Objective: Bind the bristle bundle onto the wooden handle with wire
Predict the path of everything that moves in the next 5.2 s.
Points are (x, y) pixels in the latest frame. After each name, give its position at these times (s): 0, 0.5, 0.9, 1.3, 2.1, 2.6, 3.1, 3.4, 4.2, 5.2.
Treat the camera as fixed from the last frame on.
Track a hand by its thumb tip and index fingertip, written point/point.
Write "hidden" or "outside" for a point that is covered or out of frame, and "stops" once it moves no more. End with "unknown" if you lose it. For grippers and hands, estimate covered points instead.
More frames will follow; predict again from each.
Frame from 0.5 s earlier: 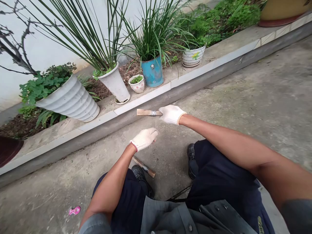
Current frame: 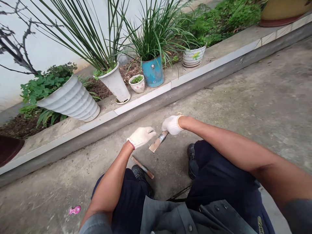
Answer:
wire-wrapped wooden handle: (164, 135) (159, 116) (162, 132) (162, 130) (161, 120) (160, 124) (160, 121) (162, 132) (163, 128) (163, 130)
left hand: (155, 133)/(153, 137) (156, 133)/(155, 140) (154, 134)/(152, 139) (153, 134)/(152, 138) (154, 131)/(155, 136) (156, 129)/(156, 135) (158, 135)/(157, 142) (153, 133)/(152, 138) stops
right hand: (173, 134)/(170, 135) (165, 119)/(164, 118) (170, 130)/(167, 130) (168, 134)/(169, 133) (166, 119)/(165, 120) (162, 131)/(162, 129) (166, 121)/(165, 121) (168, 130)/(167, 130) stops

